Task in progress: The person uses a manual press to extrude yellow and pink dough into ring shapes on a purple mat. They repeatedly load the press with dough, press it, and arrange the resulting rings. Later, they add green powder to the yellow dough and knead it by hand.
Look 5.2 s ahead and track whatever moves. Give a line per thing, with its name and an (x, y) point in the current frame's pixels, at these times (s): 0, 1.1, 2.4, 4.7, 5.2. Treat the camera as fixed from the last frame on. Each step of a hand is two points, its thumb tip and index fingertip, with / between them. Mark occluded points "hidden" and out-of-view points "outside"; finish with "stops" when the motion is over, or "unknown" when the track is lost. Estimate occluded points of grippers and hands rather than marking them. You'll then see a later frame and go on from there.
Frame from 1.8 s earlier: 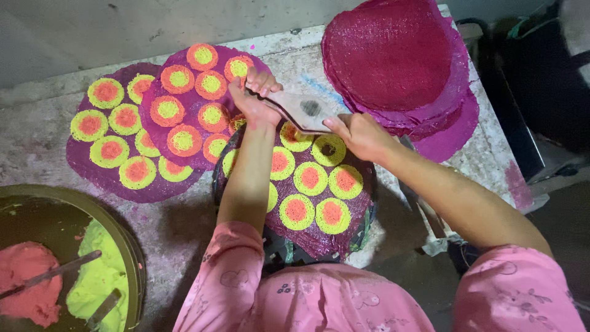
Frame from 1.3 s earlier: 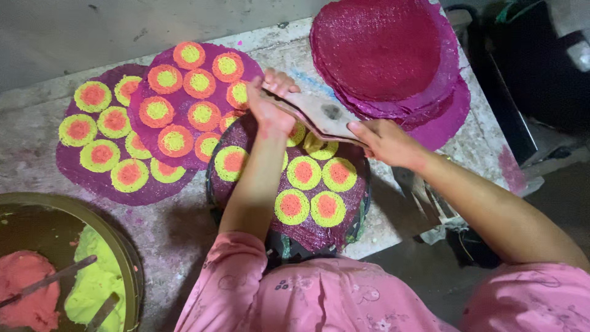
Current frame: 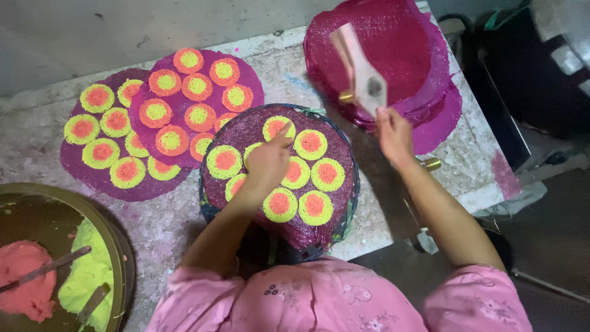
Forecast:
purple mat with yellow-rimmed dough rings: (279, 175) (274, 172) (298, 174) (203, 62) (226, 94)
black woven plastic basket: (278, 189) (271, 190) (296, 185) stops
left hand: (283, 152)/(284, 132) (208, 206)/(198, 187) (241, 207)/(235, 204) (171, 118)/(158, 108) (190, 188)/(169, 178)
right hand: (380, 109)/(378, 119) (353, 153)/(352, 140) (356, 138)/(359, 129) outside (269, 84)/(257, 64)

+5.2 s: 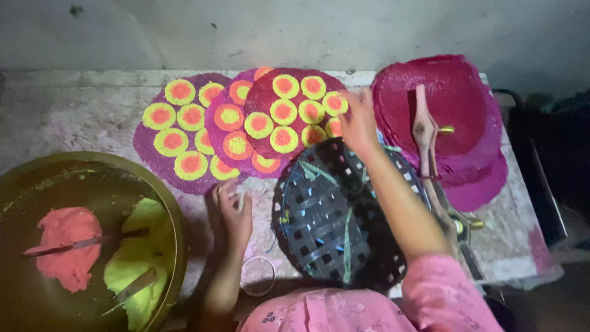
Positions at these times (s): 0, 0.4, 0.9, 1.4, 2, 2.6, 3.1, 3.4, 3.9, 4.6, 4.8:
olive green plastic basin: (78, 249) (78, 249) (78, 249) (86, 251) (97, 251) (81, 260) (86, 247) (72, 249) (13, 273) (12, 274) (32, 269)
lump of pink dough: (69, 246) (69, 246) (69, 246) (69, 246) (69, 246) (69, 246) (69, 246) (69, 246) (69, 246) (76, 220) (77, 220)
wooden spatula stick, pink-stained: (88, 243) (88, 243) (88, 243) (88, 243) (82, 231) (91, 231) (96, 230) (229, 192) hidden hidden hidden
left hand: (250, 194)/(234, 180) (257, 258)/(251, 238) outside (20, 312)/outside (29, 298)/(13, 262) (23, 301)/(7, 263) (15, 254)/(15, 211) (7, 243)/(5, 204) outside outside (9, 243)/outside
right hand: (345, 116)/(342, 97) (412, 269)/(412, 256) (265, 312)/(262, 309) outside/(127, 326) (120, 240)/(123, 227) (138, 247)/(128, 223) (146, 243)/(133, 222) (253, 211)/(257, 193) (160, 216)/(167, 213) (117, 212)/(114, 206) (124, 229)/(111, 200)

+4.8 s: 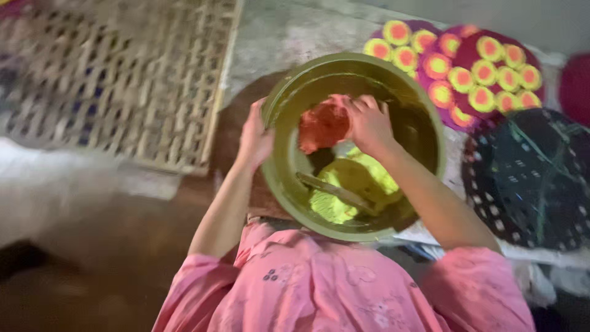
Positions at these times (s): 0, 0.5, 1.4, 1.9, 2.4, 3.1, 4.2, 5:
plastic packet of green powder: hidden outside (131, 97) (377, 167) (408, 226) (404, 231) (406, 233) (409, 233)
left hand: (270, 128)/(267, 99) (108, 117)/(96, 112) (153, 109)/(150, 92) (363, 198)/(369, 179) (402, 249)/(415, 248) (406, 248)/(422, 255) (409, 244)/(422, 250) (409, 243)/(416, 249)
right hand: (349, 142)/(345, 115) (388, 139)/(388, 113) (195, 134)/(194, 95) (376, 156)/(377, 150) (394, 184)/(400, 193) (385, 191)/(395, 190) (378, 197)/(396, 196) (382, 198)/(395, 199)

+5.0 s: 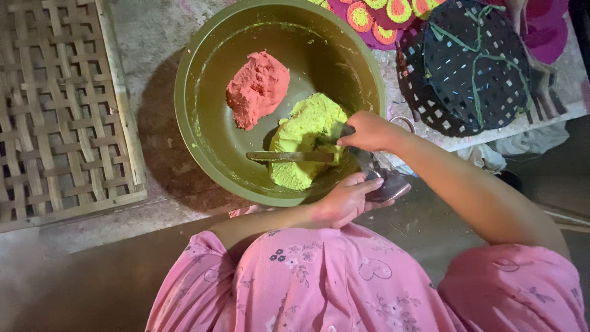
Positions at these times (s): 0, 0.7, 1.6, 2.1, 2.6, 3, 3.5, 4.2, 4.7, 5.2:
wooden spatula stick, yellow-stained: (290, 157) (290, 157) (290, 157) (290, 157) (290, 157) (290, 157) (290, 157) (290, 157) (290, 157) (288, 134)
plastic packet of green powder: (374, 169) (375, 169) (374, 166) (376, 166) (378, 165) (380, 164) (376, 146) (135, 162) (55, 175) (49, 181)
left hand: (378, 178)/(386, 180) (378, 180)/(388, 181) (380, 176)/(389, 177) (382, 173)/(391, 174) (381, 172)/(389, 172) (384, 172)/(393, 173) (372, 182)/(374, 161) (128, 167)/(116, 154) (40, 163)/outside (210, 143)/(178, 110)
right hand: (340, 145)/(352, 141) (340, 141)/(356, 135) (343, 142)/(356, 136) (344, 143)/(354, 135) (343, 143)/(356, 136) (346, 142)/(359, 134) (377, 117)/(370, 117) (79, 195)/(41, 169) (280, 125)/(277, 113) (327, 150)/(303, 133)

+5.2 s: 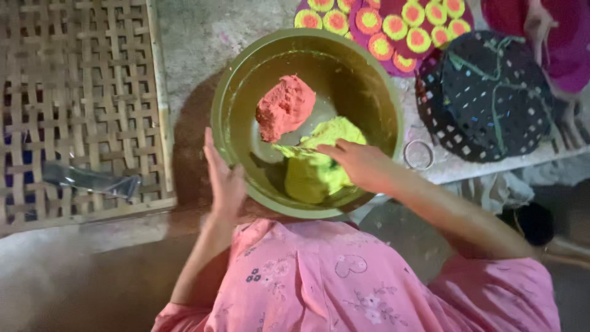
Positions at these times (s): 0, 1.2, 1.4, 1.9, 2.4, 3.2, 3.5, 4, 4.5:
lump of yellow dough: (323, 160) (323, 160) (323, 160) (323, 160) (323, 160) (294, 170) (304, 162) (289, 161) (286, 162)
wooden spatula stick, yellow-stained: (309, 152) (525, 75) (522, 94) (507, 102) stops
left hand: (237, 157)/(211, 126) (327, 175)/(309, 142) (328, 181)/(317, 136) (305, 174)/(288, 136) (242, 168)/(214, 143) (217, 114)/(210, 84) (221, 118)/(213, 87) (220, 116)/(213, 85) (225, 109)/(216, 81)
right hand: (346, 169)/(323, 152) (520, 106)/(536, 81) (508, 114)/(525, 92) (413, 122)/(411, 106) (426, 107)/(423, 93) (257, 161)/(251, 159) (318, 187)/(305, 185) (317, 174)/(299, 155) (256, 131)/(248, 141)

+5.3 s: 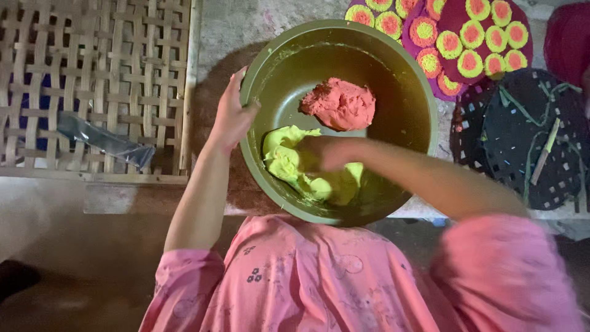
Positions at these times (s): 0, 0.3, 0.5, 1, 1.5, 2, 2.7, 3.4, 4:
lump of pink dough: (339, 104) (339, 104) (339, 104) (339, 104) (339, 104) (339, 104) (340, 105) (349, 106) (353, 113)
lump of yellow dough: (310, 166) (309, 166) (306, 166) (292, 153) (296, 150) (286, 151) (284, 159) (293, 173) (297, 175)
left hand: (256, 108)/(246, 72) (249, 114)/(239, 82) (250, 111)/(237, 80) (249, 119)/(240, 87) (251, 114)/(241, 81) (252, 115)/(242, 83) (308, 86)/(312, 75) (381, 105)/(368, 122) (365, 86)/(341, 87)
right hand: (314, 174)/(297, 156) (347, 144)/(357, 158) (334, 152)/(329, 168) (296, 176)/(295, 155) (334, 156)/(334, 145) (302, 192)/(304, 176) (286, 169)/(287, 150) (289, 184)/(290, 157) (293, 183)/(291, 156)

